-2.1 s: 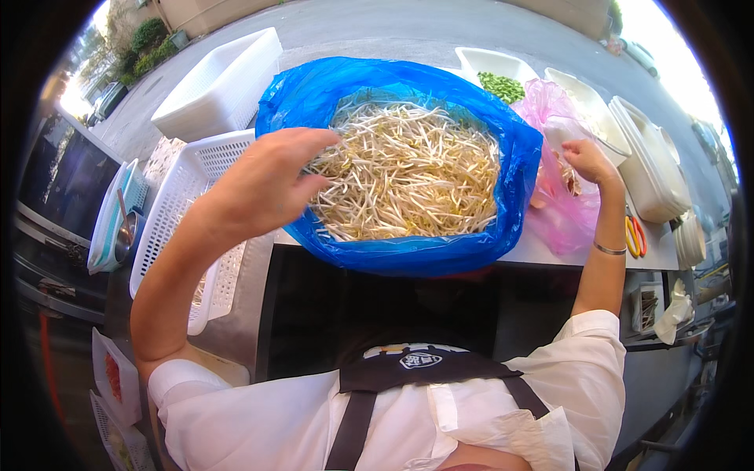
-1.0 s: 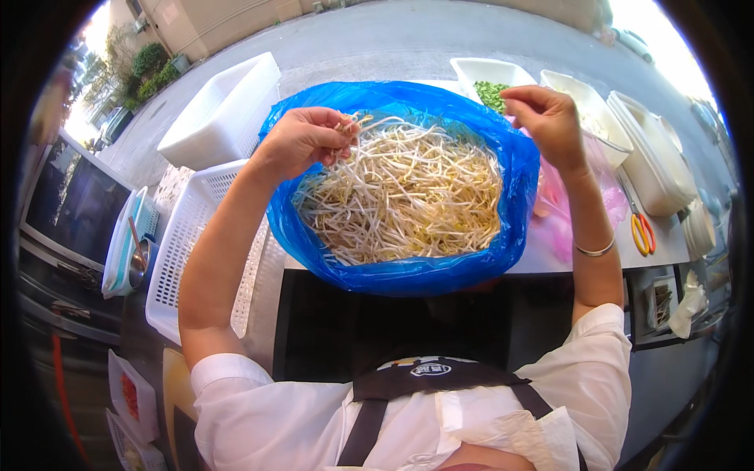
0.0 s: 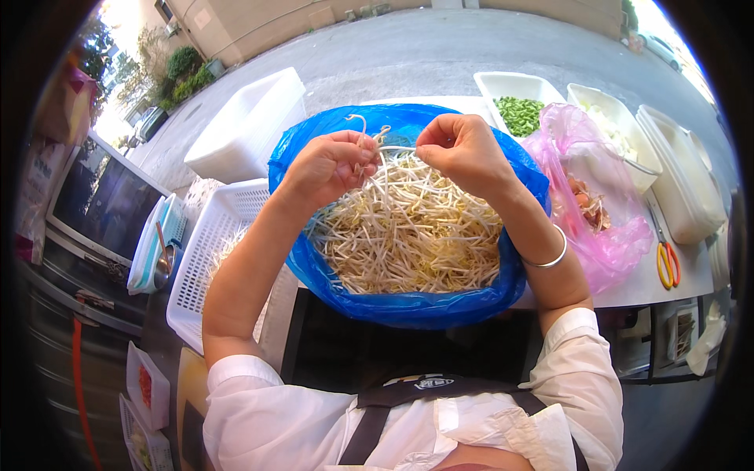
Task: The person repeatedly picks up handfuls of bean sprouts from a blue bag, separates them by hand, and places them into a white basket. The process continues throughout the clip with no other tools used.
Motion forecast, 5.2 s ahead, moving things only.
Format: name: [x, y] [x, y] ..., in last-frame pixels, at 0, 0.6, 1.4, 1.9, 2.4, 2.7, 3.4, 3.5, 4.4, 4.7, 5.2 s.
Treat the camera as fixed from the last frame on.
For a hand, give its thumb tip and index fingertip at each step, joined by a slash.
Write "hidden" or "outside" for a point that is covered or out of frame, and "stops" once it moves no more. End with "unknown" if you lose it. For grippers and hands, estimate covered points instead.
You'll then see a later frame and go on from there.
small bunch of bean sprouts: [369, 147] [398, 148] [395, 134] [397, 122] [398, 120] [409, 116] [410, 109] [407, 109] hidden hidden hidden
left hand: [367, 152]/[367, 147] [391, 149]/[396, 141] [393, 126]/[396, 121] [397, 118]/[396, 112] [394, 110]/[395, 104] [405, 111]/[408, 104] [403, 108]/[408, 102] [401, 107]/[404, 100] [265, 220]/[263, 193] [441, 195]/[447, 160] [386, 185]/[390, 171]
right hand: [414, 146]/[422, 147] [399, 177]/[413, 182] [405, 163]/[406, 159] [423, 142]/[419, 145] [420, 147]/[408, 155] [421, 144]/[414, 159] [418, 153]/[415, 166] [419, 152]/[417, 164] [437, 137]/[424, 135] [458, 124]/[443, 116] [452, 128]/[437, 122]

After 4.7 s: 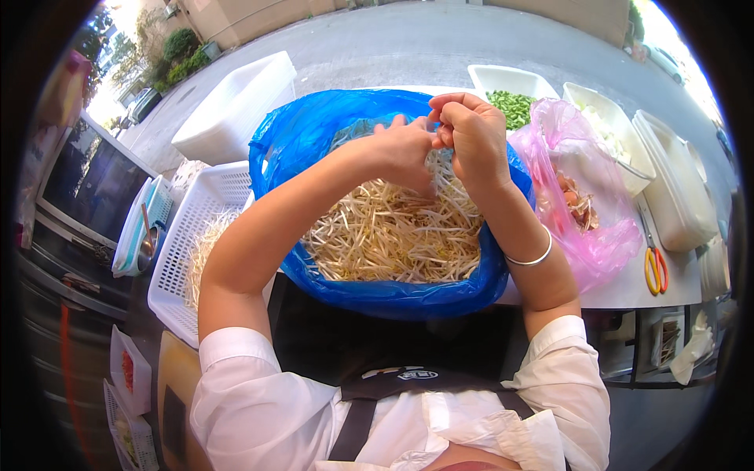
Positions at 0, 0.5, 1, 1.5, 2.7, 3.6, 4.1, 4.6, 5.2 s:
handful of bean sprouts: hidden [375, 173] [335, 118] [346, 123] [362, 155] [346, 114] [369, 136] [371, 139] [314, 119]
left hand: [424, 183]/[433, 149] [368, 171]/[373, 157] [338, 117]/[348, 105] [339, 123]/[352, 107] [363, 159]/[368, 147] [336, 105]/[347, 101] [360, 123]/[372, 117] [358, 120]/[377, 122] [302, 101]/[321, 99]
right hand: [445, 112]/[430, 103] [437, 115]/[422, 108] [423, 122]/[411, 118] [418, 103]/[415, 109] [395, 130]/[396, 135] [432, 108]/[429, 110] [396, 129]/[398, 122] [412, 113]/[408, 120] [386, 150]/[382, 152]

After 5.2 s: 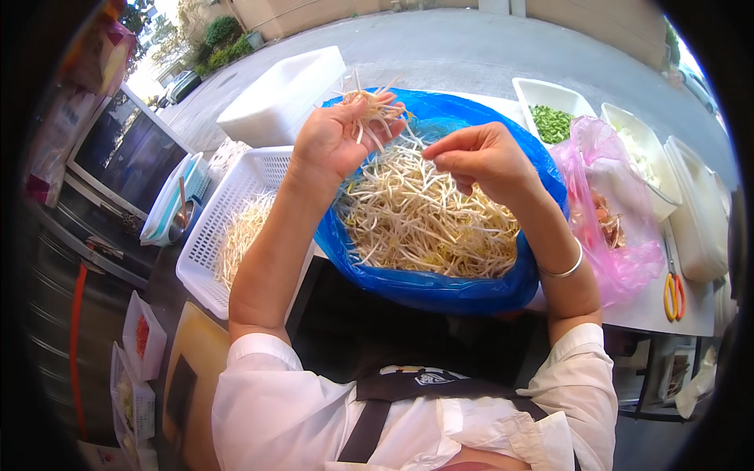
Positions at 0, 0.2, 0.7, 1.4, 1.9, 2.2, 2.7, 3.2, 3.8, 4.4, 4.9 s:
white perforated plastic basket: [244, 231] [244, 231] [244, 231] [244, 231] [244, 231] [244, 231] [242, 239] [242, 244] [259, 253] stops
handful of bean sprouts: [371, 111] [400, 109] [407, 135] [398, 152] [292, 130] [229, 233] hidden hidden hidden hidden hidden
left hand: [362, 93]/[379, 94] [390, 92]/[406, 94] [404, 117]/[412, 121] [399, 145]/[403, 143] [288, 114]/[302, 117] [213, 211]/[209, 171] [262, 247]/[247, 217] [295, 255]/[290, 263] [297, 186]/[291, 200] [381, 169]/[380, 150] [330, 167]/[332, 162]
right hand: [439, 148]/[434, 149] [415, 148]/[424, 154] [466, 162]/[468, 171] [627, 217]/[630, 202] [515, 189]/[516, 187] [537, 189]/[536, 187] [512, 195]/[510, 191] [478, 232]/[477, 227] [493, 254]/[491, 249] [496, 279]/[497, 274] [523, 276]/[520, 270]

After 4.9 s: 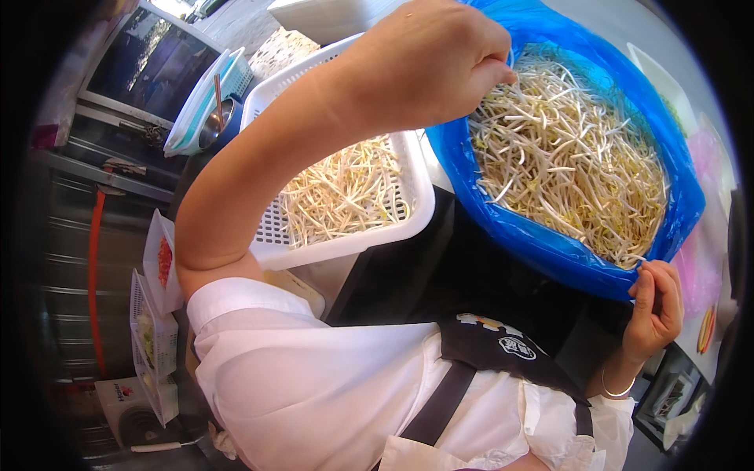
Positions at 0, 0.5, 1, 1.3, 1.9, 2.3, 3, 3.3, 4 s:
left hand: [482, 68]/[480, 62] [399, 175]/[402, 164] [376, 116]/[384, 113] [364, 107]/[373, 94] [387, 147]/[390, 143] [388, 150]/[389, 149] [356, 98]/[363, 90] [350, 144]/[347, 140] [353, 169]/[351, 166]
right hand: [646, 272]/[647, 265] [643, 271]/[642, 262] [428, 139]/[417, 102] [362, 103]/[390, 113] [363, 68]/[362, 84] [366, 92]/[364, 101] [344, 85]/[354, 103] [367, 81]/[371, 96] [364, 101]/[362, 108]

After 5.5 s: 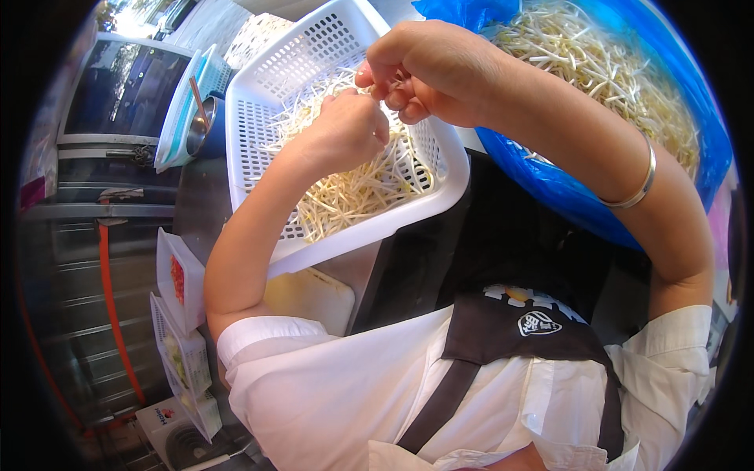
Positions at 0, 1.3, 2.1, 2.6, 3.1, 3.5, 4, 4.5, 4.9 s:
few bean sprouts: hidden hidden hidden hidden hidden hidden hidden [643, 143] [615, 57]
left hand: [373, 142]/[380, 145] [366, 122]/[365, 120] [330, 120]/[332, 112] [329, 116]/[330, 115] [305, 68]/[306, 55] [404, 10]/outside [642, 149]/[666, 129] [637, 134]/[633, 119] [610, 58]/[610, 49]
right hand: [367, 82]/[368, 88] [372, 85]/[372, 93] [363, 52]/[368, 73] [409, 12]/[427, 41] unknown

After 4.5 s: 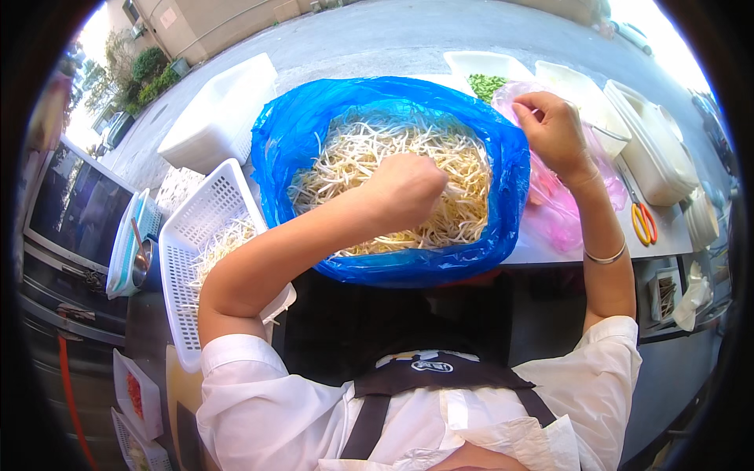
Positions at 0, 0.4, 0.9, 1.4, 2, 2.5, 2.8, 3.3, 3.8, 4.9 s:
few bean sprouts: [438, 195] [388, 146] [385, 144] [353, 103] [352, 113] [373, 131] [368, 148] [351, 128] [351, 119] [358, 131]
left hand: [428, 192]/[423, 183] [380, 152]/[386, 141] [381, 144]/[387, 134] [354, 112]/[355, 108] [354, 116]/[364, 112] [376, 120]/[378, 126] [375, 139]/[376, 145] [354, 132]/[356, 139] [341, 138]/[345, 138] [361, 142]/[361, 145]
right hand: [516, 109]/[515, 104] [426, 126]/[421, 125] [426, 129]/[412, 110] [414, 125]/[414, 120] [426, 127]/[430, 130] [382, 137]/[389, 133] [383, 116]/[383, 106] [382, 101]/[374, 106] [353, 115]/[360, 117] [419, 153]/[429, 156]

